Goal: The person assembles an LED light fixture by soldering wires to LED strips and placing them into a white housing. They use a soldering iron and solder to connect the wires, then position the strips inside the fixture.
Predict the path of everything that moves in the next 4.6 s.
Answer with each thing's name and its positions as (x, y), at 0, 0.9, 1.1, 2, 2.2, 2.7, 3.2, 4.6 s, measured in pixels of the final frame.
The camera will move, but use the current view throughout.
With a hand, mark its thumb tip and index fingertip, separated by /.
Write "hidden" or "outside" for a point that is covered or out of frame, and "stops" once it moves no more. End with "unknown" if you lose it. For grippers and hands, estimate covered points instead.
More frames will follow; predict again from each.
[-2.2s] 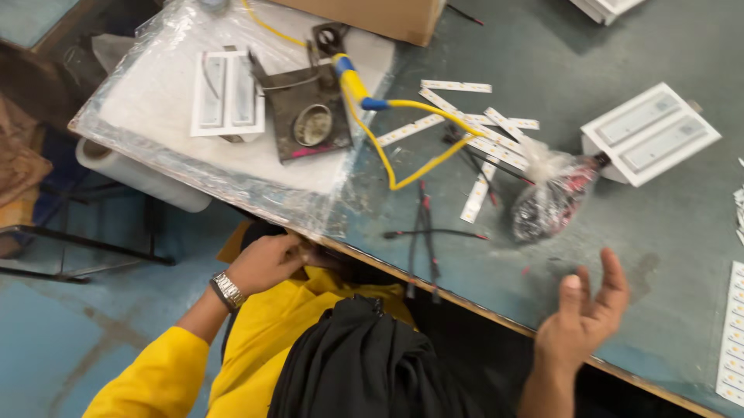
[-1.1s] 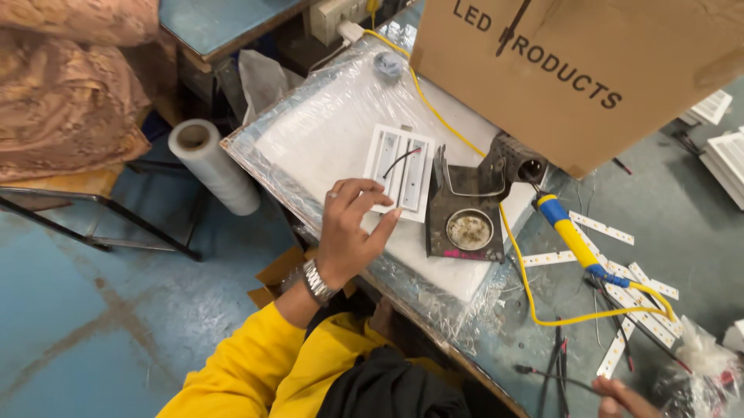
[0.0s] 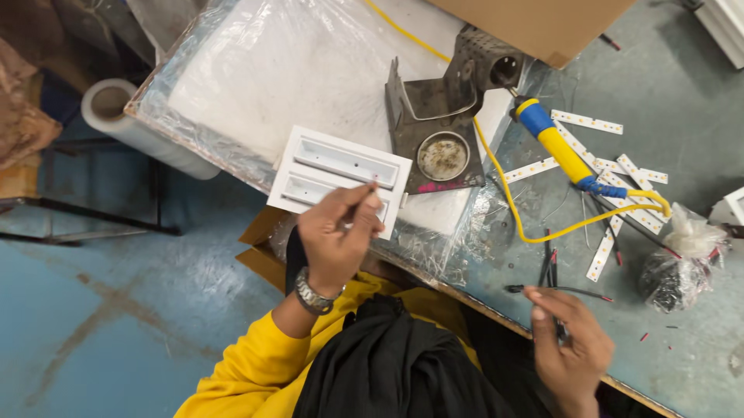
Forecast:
round metal flux tin: (443, 156) (441, 155) (442, 155) (443, 201) (436, 200) (428, 197) (425, 200) (485, 174)
left hand: (374, 197)/(374, 185) (400, 199)/(403, 192) (401, 199)/(404, 193) (399, 210)/(393, 211) (401, 208)/(390, 212) (399, 211)/(385, 215) (398, 211)/(384, 215) (391, 210)/(394, 200)
right hand: (535, 302)/(537, 293) (435, 189)/(468, 133) (450, 180)/(471, 127) (476, 203)/(482, 192) (469, 203)/(474, 193) (459, 202)/(459, 195) (454, 203)/(454, 196) (505, 180)/(514, 172)

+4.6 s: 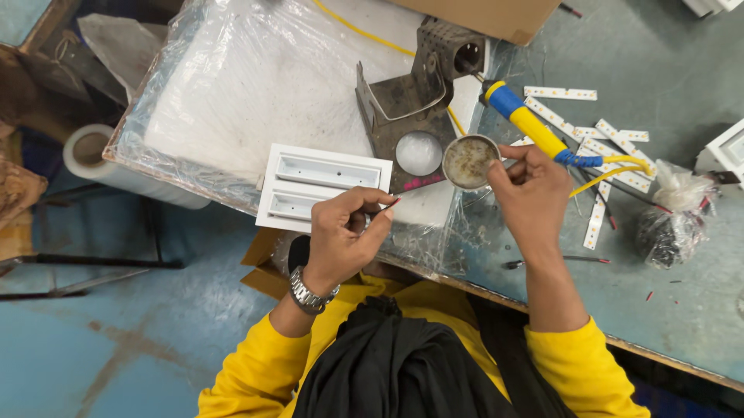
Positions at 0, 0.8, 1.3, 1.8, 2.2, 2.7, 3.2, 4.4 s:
white light housing with lead wire: (324, 189) (327, 193) (325, 191) (327, 191) (321, 197) (321, 195) (324, 189) (404, 239)
round metal flux tin: (471, 161) (420, 200) (418, 206) (439, 158) (425, 152) stops
white LED strip: (520, 145) (520, 145) (520, 145) (520, 145) (520, 145) (520, 145) (524, 134) (543, 229)
left hand: (385, 212)/(387, 202) (372, 219)/(370, 220) (380, 215)/(378, 218) (381, 224)/(376, 225) (378, 245)/(376, 239) (359, 226)/(354, 222) (337, 218)/(332, 218) (449, 205)/(439, 211)
right hand: (493, 163)/(500, 153) (446, 193)/(448, 180) (446, 198)/(450, 183) (460, 155)/(464, 143) (500, 214)/(503, 209) (497, 159)/(484, 146) (525, 128)/(529, 118) (565, 215)/(584, 187)

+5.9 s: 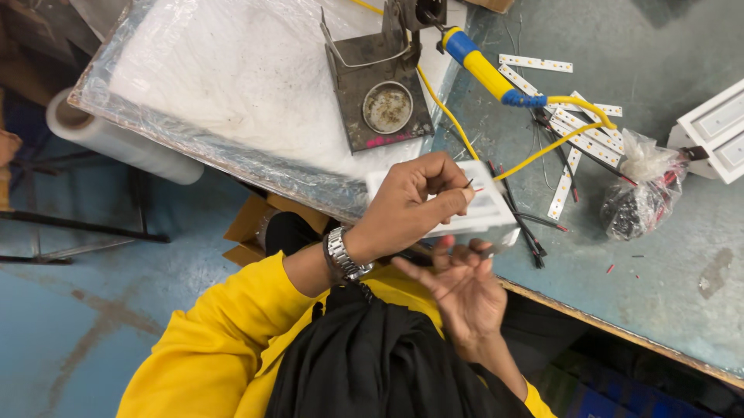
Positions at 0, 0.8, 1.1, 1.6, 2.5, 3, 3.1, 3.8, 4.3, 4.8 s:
white light housing with lead wire: (442, 201) (371, 227) (374, 225) (410, 185) (402, 199) (400, 195) (399, 194) (389, 192) stops
white LED strip: (502, 242) (451, 210) (441, 202) (484, 189) (519, 194) (480, 191) (481, 192) (424, 177) (439, 188) (428, 183)
left hand: (462, 196)/(456, 197) (391, 216)/(387, 213) (390, 192)/(388, 196) (443, 178)/(436, 176) (371, 196)/(367, 201) (371, 167)/(369, 170) (370, 169)/(367, 172) (400, 199)/(401, 189) (402, 184)/(404, 175) (402, 203)/(399, 203)
right hand: (490, 263)/(483, 251) (473, 227)/(479, 212) (464, 223)/(473, 207) (497, 218)/(504, 207) (531, 211)/(530, 210) (496, 218)/(492, 219) (496, 219)/(493, 215) (447, 204)/(458, 182) (454, 208)/(465, 187) (448, 205)/(460, 185)

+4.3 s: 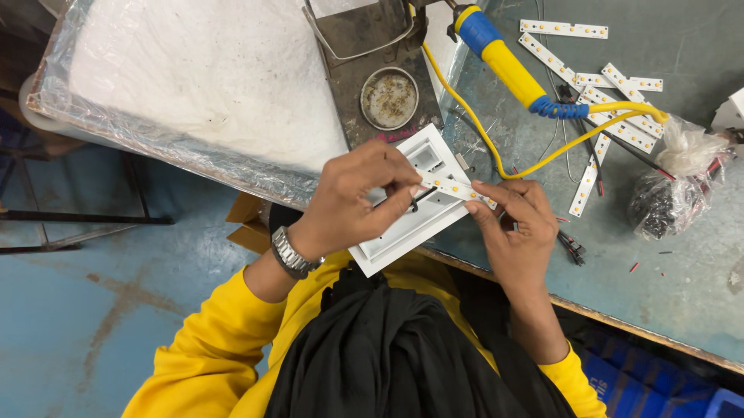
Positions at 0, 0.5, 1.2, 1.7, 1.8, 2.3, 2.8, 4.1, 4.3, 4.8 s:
white light housing with lead wire: (401, 200) (397, 199) (392, 201) (382, 194) (384, 195) (383, 193) (393, 196) stops
white LED strip: (451, 188) (438, 181) (429, 165) (415, 155) (416, 155) (421, 145) (526, 157) (441, 196) stops
left hand: (410, 187)/(412, 179) (410, 206)/(407, 204) (373, 203)/(369, 203) (388, 204)/(384, 199) (393, 207)/(389, 202) (387, 201)/(383, 197) (418, 202)/(409, 201) (421, 211)/(423, 203) (418, 207)/(416, 202) (421, 204)/(417, 199)
right hand: (466, 204)/(479, 182) (460, 200)/(473, 178) (464, 194)/(474, 177) (449, 185)/(458, 166) (452, 184)/(458, 165) (456, 182)/(465, 166) (533, 186)/(536, 172) (460, 206)/(461, 186) (457, 205)/(458, 185) (458, 200)/(459, 180)

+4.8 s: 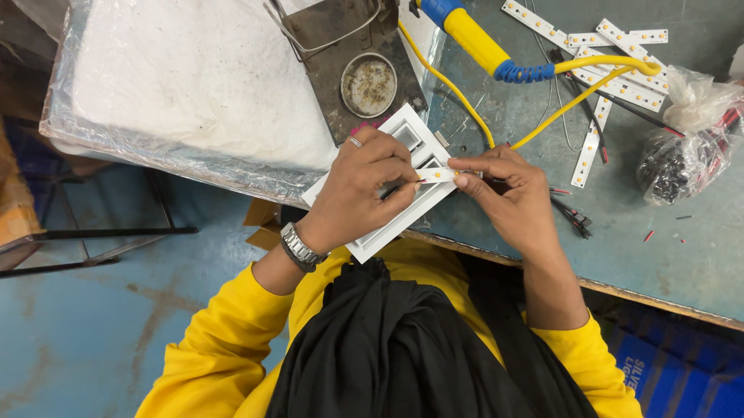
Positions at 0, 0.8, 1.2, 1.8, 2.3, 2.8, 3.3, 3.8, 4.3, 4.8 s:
left hand: (415, 187)/(410, 183) (412, 184)/(426, 187) (415, 201)/(425, 201) (416, 195)/(419, 191) (416, 193)/(413, 188) (415, 189)/(411, 184) (414, 185)/(409, 181) (415, 183)/(411, 180) (415, 187)/(408, 186) (414, 187)/(409, 187)

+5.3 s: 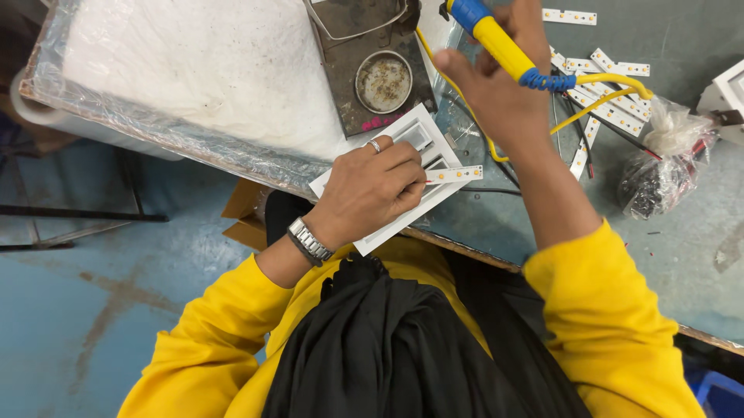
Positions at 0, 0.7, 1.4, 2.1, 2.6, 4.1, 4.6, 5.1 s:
yellow and blue soldering iron: (493, 38) outside (661, 225) (603, 163) (604, 160) (675, 234) (630, 242) (620, 244)
right hand: (447, 57)/(494, 3) outside/(742, 142) (615, 196)/(613, 190) (554, 139)/(562, 130) (557, 136)/(564, 126) (639, 222)/(624, 214) (580, 228)/(578, 214) (564, 229)/(563, 216)

